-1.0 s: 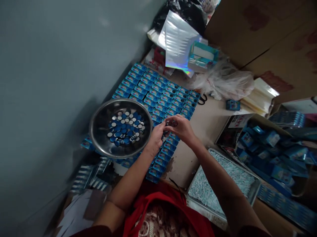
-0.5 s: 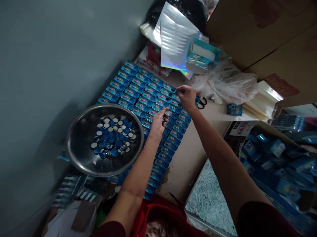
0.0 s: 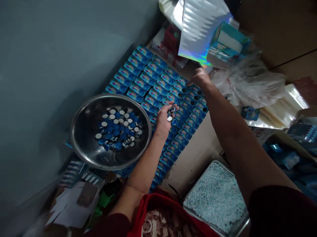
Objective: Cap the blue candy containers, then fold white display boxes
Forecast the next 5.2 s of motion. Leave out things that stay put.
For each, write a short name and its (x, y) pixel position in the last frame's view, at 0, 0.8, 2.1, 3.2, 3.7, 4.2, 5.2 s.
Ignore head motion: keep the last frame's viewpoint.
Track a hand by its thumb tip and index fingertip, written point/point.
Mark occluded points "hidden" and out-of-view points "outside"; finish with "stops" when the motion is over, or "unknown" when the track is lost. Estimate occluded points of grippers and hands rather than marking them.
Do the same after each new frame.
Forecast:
handful of blue caps: (171, 113) (165, 127) (168, 112) (169, 113) (175, 117) (186, 110) (182, 118)
left hand: (172, 106)/(174, 103) (164, 118)/(169, 117) (164, 103)/(172, 102) (170, 103)/(169, 105) (179, 108)/(178, 110) (185, 102)/(189, 99) (186, 113)/(184, 107)
right hand: (185, 79)/(191, 80) (180, 128)/(177, 124) (182, 81)/(187, 86) (181, 94)/(183, 92) (180, 113)/(178, 109) (202, 93)/(201, 90) (190, 115)/(190, 116)

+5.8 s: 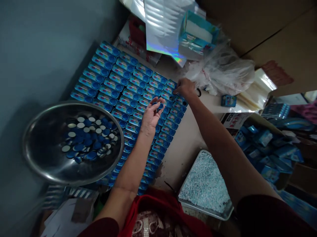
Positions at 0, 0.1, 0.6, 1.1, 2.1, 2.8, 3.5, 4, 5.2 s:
handful of blue caps: (159, 107) (159, 108) (162, 113) (156, 110) (163, 114) (168, 121) (170, 112) (172, 119) hidden
left hand: (160, 103)/(157, 98) (159, 104)/(156, 99) (164, 107)/(162, 103) (159, 111)/(161, 100) (161, 112)/(166, 105) (173, 114)/(170, 110) (167, 102)/(173, 102) (166, 109)/(176, 110) (73, 164)/(70, 166)
right hand: (175, 92)/(177, 89) (176, 93)/(175, 90) (172, 104)/(171, 104) (173, 98)/(174, 93) (192, 93)/(193, 89) (174, 116)/(174, 114) (188, 94)/(191, 95) (170, 122)/(171, 118) (185, 102)/(188, 99)

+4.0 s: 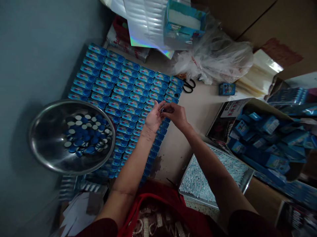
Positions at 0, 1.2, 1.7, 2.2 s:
steel bowl of blue caps: (72, 137) (73, 136) (147, 115) (215, 96)
left hand: (155, 101)/(165, 101) (73, 158)/(71, 160) unknown
right hand: (160, 114)/(162, 111) (177, 95)/(180, 91) unknown

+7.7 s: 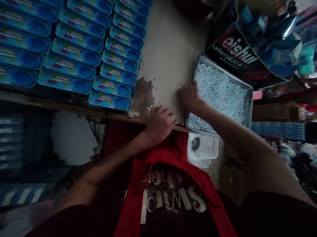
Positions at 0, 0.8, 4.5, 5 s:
metal tray of candies: (221, 100) (221, 100) (206, 102) (220, 107)
left hand: (175, 122)/(174, 122) (179, 105)/(181, 105) unknown

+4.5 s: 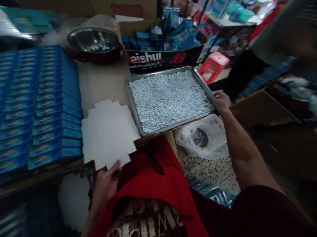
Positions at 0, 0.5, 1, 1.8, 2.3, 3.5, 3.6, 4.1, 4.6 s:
metal tray of candies: (170, 100) (177, 97) (188, 93) stops
stack of white box blanks: hidden (124, 133) (121, 132) (121, 129) (120, 125) (103, 137) stops

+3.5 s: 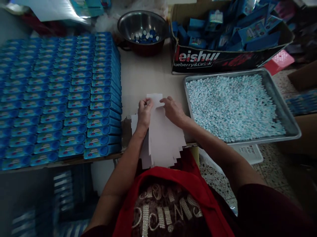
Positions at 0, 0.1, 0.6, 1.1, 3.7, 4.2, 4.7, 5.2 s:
white box blank with blue print: (165, 135) (165, 135) (164, 136) (165, 136) (147, 124) (161, 128) (157, 144) (164, 147)
left hand: (151, 98)/(150, 98) (146, 99)/(145, 97) (151, 115)/(151, 105) (151, 116)/(150, 106) unknown
right hand: (167, 106)/(162, 103) (167, 106)/(164, 96) (167, 112)/(161, 103) (156, 111)/(155, 110) (171, 120)/(173, 113) (177, 120)/(168, 100) (173, 129)/(166, 119) (174, 128)/(170, 123)

